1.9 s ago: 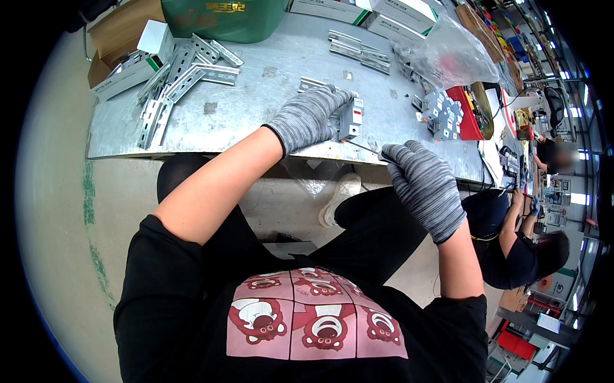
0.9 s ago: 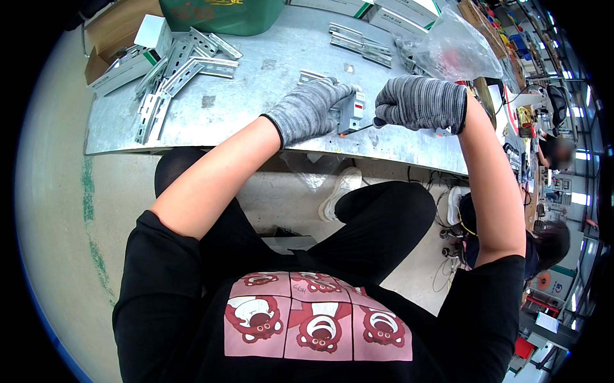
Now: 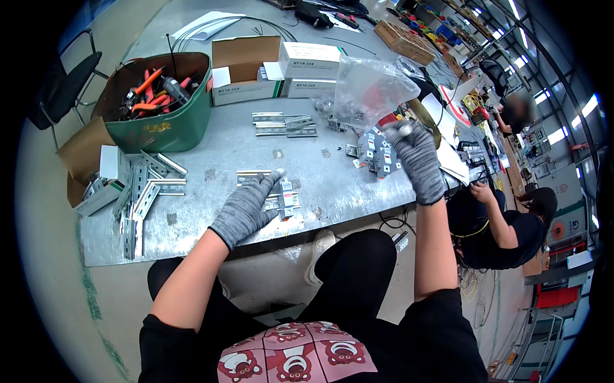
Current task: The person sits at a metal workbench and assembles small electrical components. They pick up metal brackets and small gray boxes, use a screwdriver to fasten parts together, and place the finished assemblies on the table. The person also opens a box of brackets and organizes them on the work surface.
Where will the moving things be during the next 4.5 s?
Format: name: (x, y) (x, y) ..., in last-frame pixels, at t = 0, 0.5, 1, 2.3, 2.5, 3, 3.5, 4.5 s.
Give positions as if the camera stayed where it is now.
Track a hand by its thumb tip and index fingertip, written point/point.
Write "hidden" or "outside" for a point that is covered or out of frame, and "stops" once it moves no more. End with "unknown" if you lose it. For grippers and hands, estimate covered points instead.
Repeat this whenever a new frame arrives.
small screwdriver: (399, 128) (272, 66) (258, 66) (250, 146) (253, 144) (255, 140) (296, 155) (274, 158)
gray fuse holder: (262, 74) (262, 74) hidden (261, 162) (260, 160) (260, 159) (265, 154) (267, 152)
short metal rail: (255, 177) (255, 178) (260, 178) (253, 164) (252, 162) (253, 161) (254, 159) hidden
left hand: (276, 209)/(281, 171) (254, 192)/(251, 168) (247, 189)/(243, 169) (253, 169)/(246, 160) (251, 166)/(246, 154) (257, 164)/(251, 139) stops
right hand: (385, 136)/(385, 131) (276, 78)/(275, 73) (266, 73)/(263, 69) (265, 155)/(255, 136) (266, 157)/(255, 135) (267, 158)/(259, 131) (304, 156)/(295, 143) (276, 150)/(284, 152)

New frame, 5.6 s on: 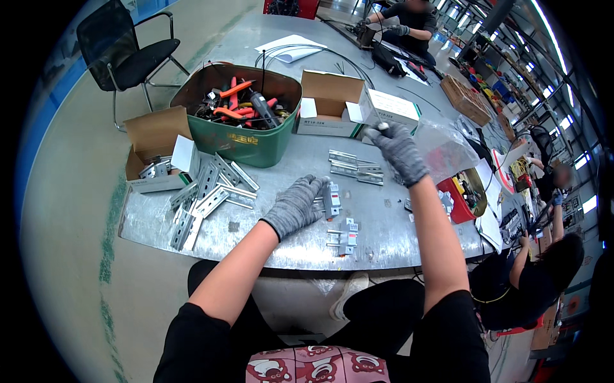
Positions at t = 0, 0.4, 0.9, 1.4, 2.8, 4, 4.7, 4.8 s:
small screwdriver: (378, 127) (373, 140) (367, 170) (348, 164) (260, 180) (268, 185) (272, 190) (268, 190)
short metal rail: (322, 202) (320, 207) (315, 215) stops
bunch of short metal rails: (356, 168) (356, 168) (349, 166) (320, 164) (244, 211) (231, 218) stops
slotted metal rail: hidden hidden hidden hidden (183, 195) (182, 197) (135, 189) (133, 175)
left hand: (322, 211)/(324, 180) (312, 215)/(320, 185) (303, 223)/(312, 193) (314, 175)/(317, 153) (249, 222)/(236, 202) (177, 204)/(168, 197) (129, 204)/(128, 195) (129, 184)/(129, 170)
right hand: (366, 133)/(367, 131) (366, 149)/(366, 148) (362, 185)/(369, 157) (347, 180)/(347, 159) (273, 191)/(260, 179) (267, 200)/(262, 177) (269, 200)/(265, 185) (268, 199)/(263, 185)

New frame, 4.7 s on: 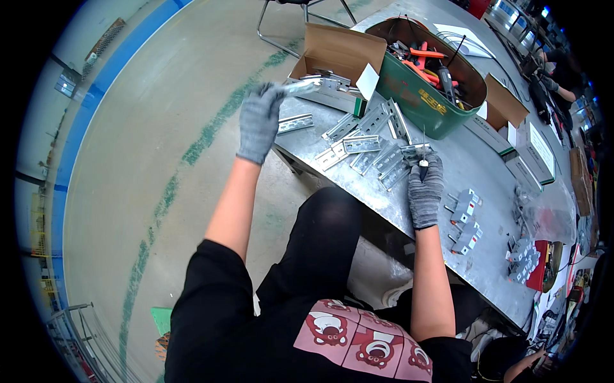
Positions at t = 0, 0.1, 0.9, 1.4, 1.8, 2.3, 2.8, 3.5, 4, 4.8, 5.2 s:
slotted metal rail: (300, 87) (306, 74) hidden hidden hidden hidden hidden hidden hidden hidden hidden
slotted metal rail: (294, 124) (294, 124) (289, 102) hidden hidden hidden hidden hidden hidden hidden hidden
long slotted metal rails: (398, 122) (398, 122) (398, 122) (397, 131) (387, 100) (313, 54) (322, 72) (331, 75) stops
slotted metal rail: (362, 145) (362, 145) (362, 145) (362, 145) (362, 145) (362, 145) (362, 145) (365, 112) (349, 115) (298, 120) (299, 118)
left hand: (279, 99)/(282, 90) (289, 80)/(296, 68) (269, 101)/(265, 101) (386, 116)/(399, 114) (394, 100)/(390, 90) (317, 50)/(311, 45) (317, 60)/(313, 51) (345, 112)/(341, 108) (329, 108)/(328, 108) (282, 114)/(275, 108) (328, 123)/(321, 118)

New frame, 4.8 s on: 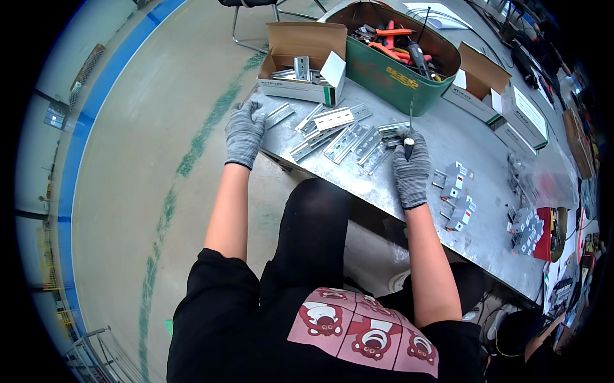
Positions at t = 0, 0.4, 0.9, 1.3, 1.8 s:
slotted metal rail: (333, 119) (322, 112) (273, 116) (300, 124) (294, 128)
left hand: (261, 113)/(254, 109) (306, 115)/(300, 112) (277, 113)/(269, 106) (291, 129)/(285, 126) (286, 128)/(280, 129)

